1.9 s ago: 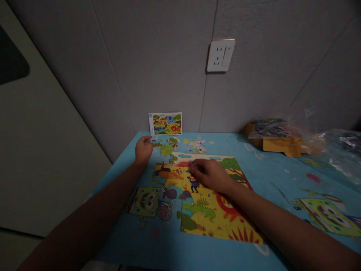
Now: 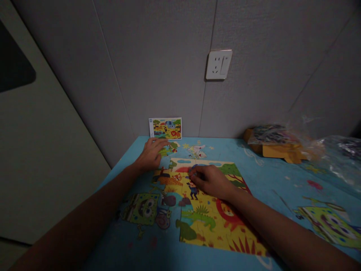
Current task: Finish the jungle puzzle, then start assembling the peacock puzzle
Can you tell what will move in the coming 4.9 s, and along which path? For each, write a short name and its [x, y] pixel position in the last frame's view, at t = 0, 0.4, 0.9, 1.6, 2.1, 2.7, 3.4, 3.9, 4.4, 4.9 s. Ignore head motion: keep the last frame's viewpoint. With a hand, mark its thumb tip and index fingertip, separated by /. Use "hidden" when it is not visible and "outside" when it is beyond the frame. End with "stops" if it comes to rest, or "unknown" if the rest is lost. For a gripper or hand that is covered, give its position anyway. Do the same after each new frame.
yellow-green and blue puzzle piece: [165, 152] [164, 152] [165, 151] [183, 174] [184, 175] [171, 185] [151, 197] stops
left hand: [158, 155]/[170, 144] [160, 158]/[166, 143] [168, 158]/[166, 140] [180, 182]/[183, 167] [180, 186]/[184, 168] [176, 178]/[176, 174] [158, 190]/[159, 177] [161, 191]/[150, 184] [167, 176]/[154, 171] [157, 153]/[157, 147]
right hand: [195, 178]/[191, 179] [194, 177]/[192, 180] [192, 177]/[189, 174] [192, 175]/[198, 182] [192, 177]/[198, 183] [188, 182]/[198, 188] stops

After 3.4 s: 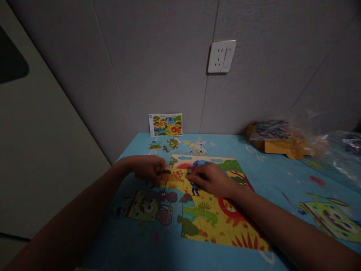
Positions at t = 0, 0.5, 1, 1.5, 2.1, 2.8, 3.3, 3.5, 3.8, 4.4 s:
green bush and blue water puzzle piece: [155, 145] [155, 145] [155, 145] [155, 145] [155, 146] [180, 161] [183, 172] [184, 172] [176, 153] [192, 165]
left hand: [159, 186]/[160, 174] [162, 188]/[151, 181] [167, 173]/[155, 168] [158, 150]/[157, 144] [153, 149]/[151, 141] [176, 157]/[175, 155] [178, 167]/[183, 166] [178, 168]/[181, 166] [168, 147]/[170, 145] [189, 177]/[184, 174]
right hand: [190, 178]/[199, 184] [190, 177]/[198, 184] [190, 177]/[198, 183] [190, 177]/[198, 183] [191, 177]/[199, 184] [191, 176]/[189, 154] [192, 177]/[186, 164] [191, 177]/[191, 173] [193, 165]/[195, 171] [190, 171]/[201, 178]

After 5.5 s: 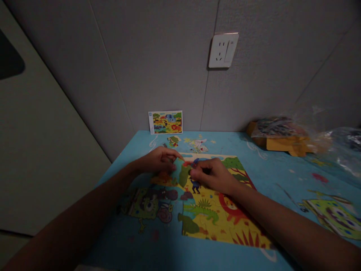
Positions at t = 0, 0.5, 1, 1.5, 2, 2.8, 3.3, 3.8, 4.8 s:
green bush and blue water puzzle piece: [185, 174] [172, 214] [171, 220] stops
red plant corner puzzle piece: [168, 145] [168, 145] [168, 145] [168, 145] [168, 145] [167, 146] [173, 145] [182, 164] [151, 215]
left hand: [179, 171]/[183, 163] [173, 211]/[177, 196] [177, 215]/[178, 202] [176, 213]/[170, 193] [172, 207]/[166, 189] [168, 150]/[168, 148] [169, 148]/[168, 137] [181, 164]/[183, 159] [153, 202]/[154, 191]
right hand: [190, 171]/[199, 182] [194, 162]/[197, 179] [193, 163]/[197, 179] [192, 164]/[197, 179] [192, 164]/[198, 179] [190, 165]/[197, 180] [191, 166]/[193, 172] [191, 169]/[201, 179] [189, 170]/[202, 181]

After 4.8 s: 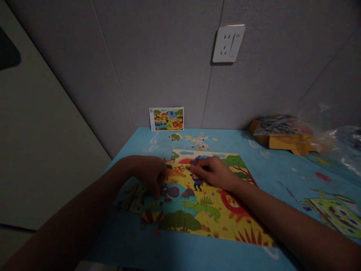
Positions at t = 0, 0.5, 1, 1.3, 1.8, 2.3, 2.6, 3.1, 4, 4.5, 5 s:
green treetop puzzle piece: [175, 136] [175, 136] [175, 136] [175, 136] [175, 136] [175, 136] [175, 136] [174, 136] [169, 155] stops
left hand: [154, 199]/[155, 188] [154, 201]/[164, 196] [155, 205]/[159, 201] [156, 203]/[159, 200] [156, 201]/[154, 200] [160, 208]/[149, 197] [173, 169]/[161, 167] [180, 140]/[172, 135] [167, 152]/[163, 150] [171, 154]/[171, 149] [172, 155]/[171, 151]

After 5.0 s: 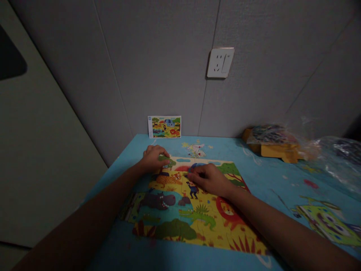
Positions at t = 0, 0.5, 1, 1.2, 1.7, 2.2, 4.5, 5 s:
green treetop puzzle piece: [165, 163] [166, 162] [165, 159] [162, 154] [165, 163] stops
yellow cardboard box: [274, 151] [274, 151] [274, 151] [274, 151] [274, 151] [274, 151] [207, 146] [189, 145]
clear bag of puzzle pieces: [270, 135] [270, 135] [270, 135] [270, 135] [270, 135] [270, 135] [203, 132] [178, 132]
empty clear plastic bag: [336, 159] [336, 159] [336, 159] [336, 159] [336, 159] [336, 159] [260, 146] hidden
left hand: [169, 162]/[168, 158] [168, 162]/[168, 159] [168, 158]/[169, 152] [164, 146]/[165, 145] [169, 159]/[170, 158] [169, 165]/[167, 159] [175, 161]/[176, 144] [174, 159]/[174, 142]
right hand: [188, 175]/[201, 184] [188, 176]/[202, 184] [188, 175]/[202, 183] [189, 175]/[201, 184] [188, 175]/[202, 184] [188, 175]/[201, 184] [218, 136]/[230, 136] unknown

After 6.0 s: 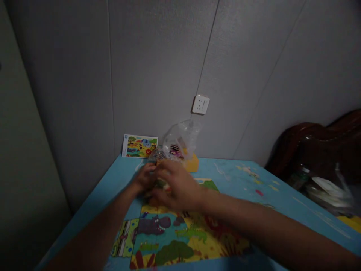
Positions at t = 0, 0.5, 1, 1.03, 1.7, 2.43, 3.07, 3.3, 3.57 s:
jungle jigsaw puzzle: [187, 215] [196, 214] [242, 195] [242, 195] [241, 185] [243, 173] [245, 172] [247, 172] [249, 172]
cream sky puzzle piece: [175, 183] [179, 183] [217, 174] [218, 175] [220, 169] hidden hidden hidden hidden
green treetop puzzle piece: [160, 184] [163, 184] [206, 175] [207, 174] [209, 168] [216, 162] [219, 161] [220, 161] [222, 161]
left hand: [157, 174]/[160, 170] [153, 168]/[153, 166] stops
right hand: [157, 189]/[152, 176] outside/[150, 228] [233, 222]/[217, 207] [235, 217]/[221, 202] [220, 195]/[224, 186] [232, 182]/[238, 177] [235, 181]/[241, 181] [237, 180]/[244, 182] [239, 179]/[245, 182]

